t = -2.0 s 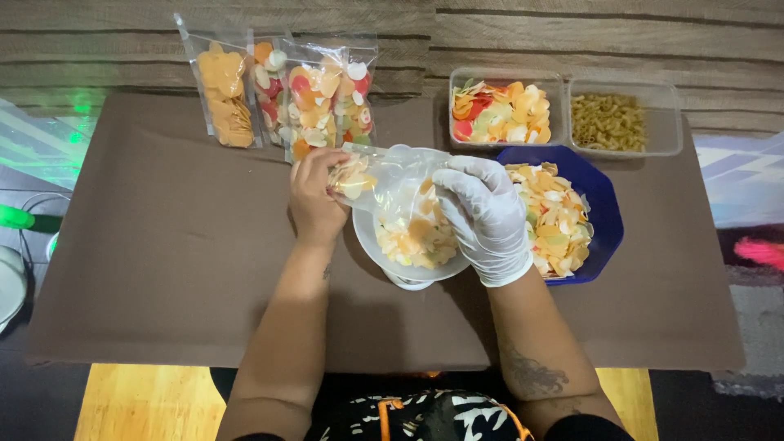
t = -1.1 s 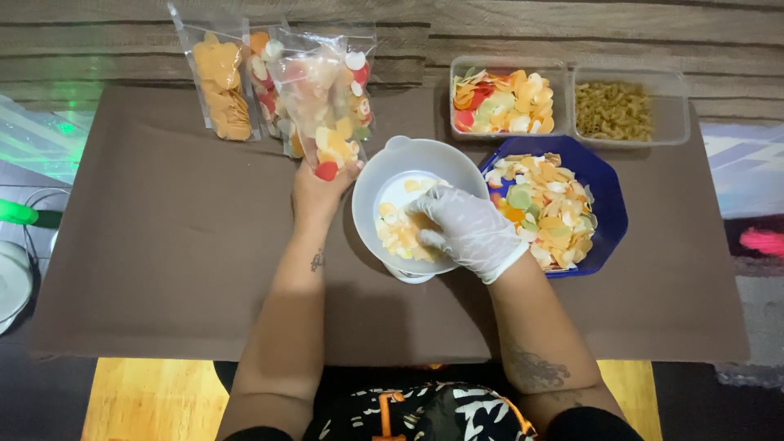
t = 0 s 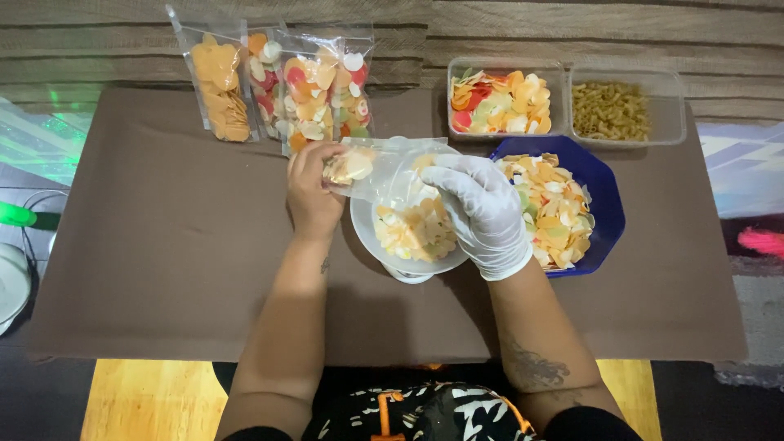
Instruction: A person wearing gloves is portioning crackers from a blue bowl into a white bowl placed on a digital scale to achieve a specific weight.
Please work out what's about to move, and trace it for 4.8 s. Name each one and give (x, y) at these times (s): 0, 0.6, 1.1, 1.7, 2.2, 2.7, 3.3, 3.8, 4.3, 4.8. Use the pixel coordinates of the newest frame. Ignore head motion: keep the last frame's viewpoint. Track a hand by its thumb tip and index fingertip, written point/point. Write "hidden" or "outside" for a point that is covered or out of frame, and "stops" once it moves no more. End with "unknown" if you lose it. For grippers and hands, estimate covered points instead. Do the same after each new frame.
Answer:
clear plastic zip pouch partly filled with crackers: (382, 169) (383, 169) (285, 115) (293, 122) (372, 161) (381, 171) (338, 128) (359, 138) (379, 167) (383, 169)
left hand: (353, 163)/(342, 153) (354, 165)/(344, 155) (334, 157)/(316, 153) (336, 152)/(319, 149) (352, 164)/(339, 150) (356, 166)/(342, 150) (356, 165)/(325, 149) (359, 163)/(336, 153) (352, 166)/(340, 149) (351, 165)/(340, 153)
right hand: (429, 185)/(424, 170) (427, 186)/(424, 165) (420, 198)/(418, 174) (416, 239)/(414, 216) (446, 189)/(446, 171) (432, 187)/(437, 170) (412, 216)/(410, 197) (411, 227)/(413, 220) (439, 169)/(445, 173) (444, 152)/(449, 159)

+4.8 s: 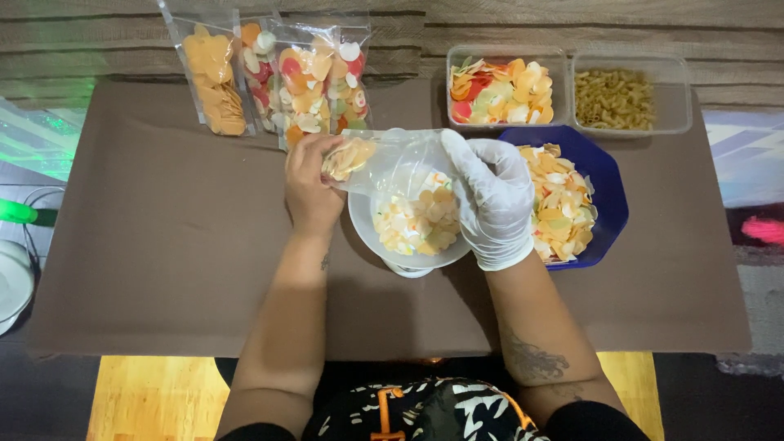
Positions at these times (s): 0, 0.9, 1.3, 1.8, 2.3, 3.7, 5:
clear plastic zip pouch partly filled with crackers: (382, 160) (363, 138) (288, 102) (311, 107) (364, 133) (370, 147) (374, 158)
left hand: (349, 158)/(338, 145) (348, 154)/(327, 141) (335, 144)/(319, 148) (346, 152)/(314, 142) (354, 159)/(335, 137) stops
right hand: (444, 143)/(450, 149) (430, 168)/(438, 152) (424, 241)/(419, 211) (413, 220)/(411, 210) (423, 191)/(415, 179) (437, 168)/(440, 155) (437, 164)/(431, 166)

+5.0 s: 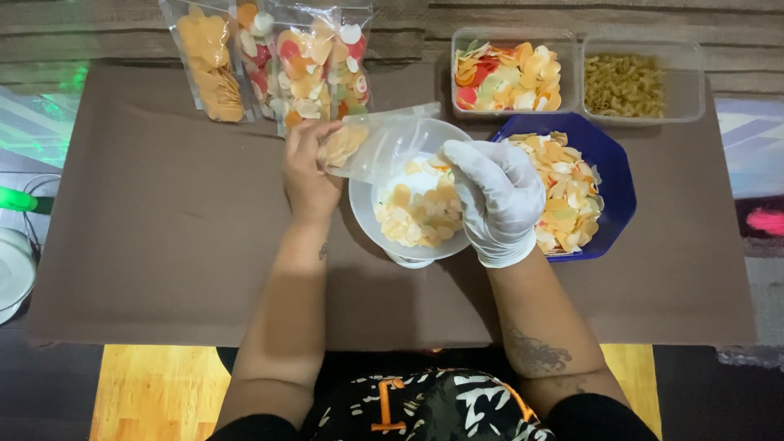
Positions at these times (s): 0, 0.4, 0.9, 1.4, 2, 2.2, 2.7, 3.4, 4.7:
clear plastic zip pouch partly filled with crackers: (376, 145) (383, 150) (352, 114) (327, 98) (340, 102) (352, 108) (380, 145) (379, 146) (355, 115)
left hand: (349, 145)/(339, 126) (350, 142)/(343, 128) (352, 144)/(327, 125) (350, 139)/(314, 116) (354, 140)/(323, 121) (356, 141)/(330, 130) (355, 146)/(341, 126) (353, 140)/(338, 127) (349, 142)/(330, 125)
right hand: (441, 151)/(435, 152) (440, 142)/(448, 137) (432, 167)/(433, 140) (425, 230)/(416, 202) (416, 192)/(409, 182) (426, 188)/(417, 177) (453, 164)/(453, 152) (441, 153)/(443, 141) (417, 223)/(416, 202)

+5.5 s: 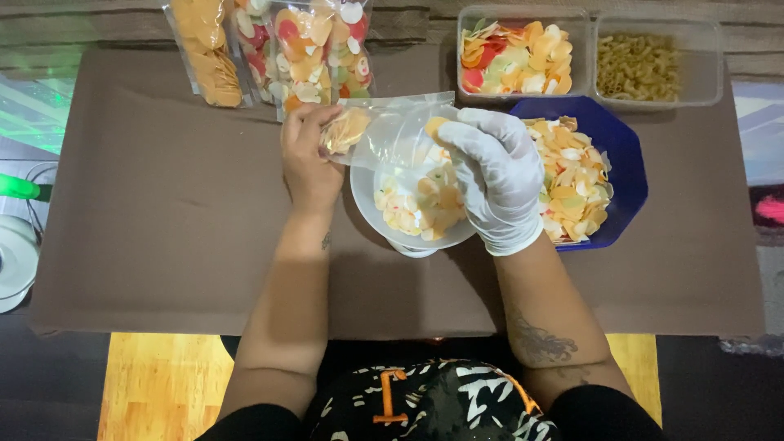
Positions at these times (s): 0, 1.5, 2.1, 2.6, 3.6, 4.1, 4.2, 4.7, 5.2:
clear plastic zip pouch partly filled with crackers: (383, 132) (273, 73) (285, 77) (383, 125) (286, 78) (288, 81) (288, 82) (304, 81) (351, 88)
left hand: (351, 130)/(340, 113) (329, 116)/(318, 123) (339, 119)/(316, 112) (356, 130)/(342, 113) (341, 119)/(313, 112) (342, 115)/(305, 112) (344, 114)/(306, 112) (344, 124)/(308, 115) (355, 126)/(327, 113)
right hand: (458, 135)/(460, 124) (414, 211)/(407, 178) (420, 207)/(424, 198) (442, 150)/(447, 127) (425, 194)/(427, 159) (427, 218)/(426, 192) (416, 211)/(413, 188) (426, 208)/(422, 185) (428, 212)/(430, 197)

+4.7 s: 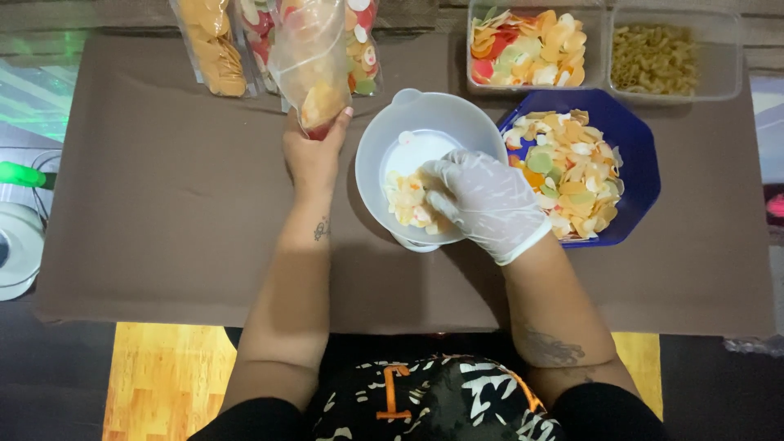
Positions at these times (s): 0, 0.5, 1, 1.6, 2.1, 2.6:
clear plastic zip pouch partly filled with crackers: (310, 69) (358, 77) (361, 79) (394, 125) (387, 121) (337, 74)
left hand: (351, 114)/(313, 104) (362, 116)/(334, 102) (357, 119)/(334, 106) (364, 119)/(349, 103) (361, 118)/(345, 101) (369, 122)/(339, 108)
right hand: (433, 201)/(430, 178) (435, 206)/(437, 191) (433, 184)/(438, 174) (460, 130)/(479, 107) (463, 132)/(466, 107) (450, 195)/(456, 188)

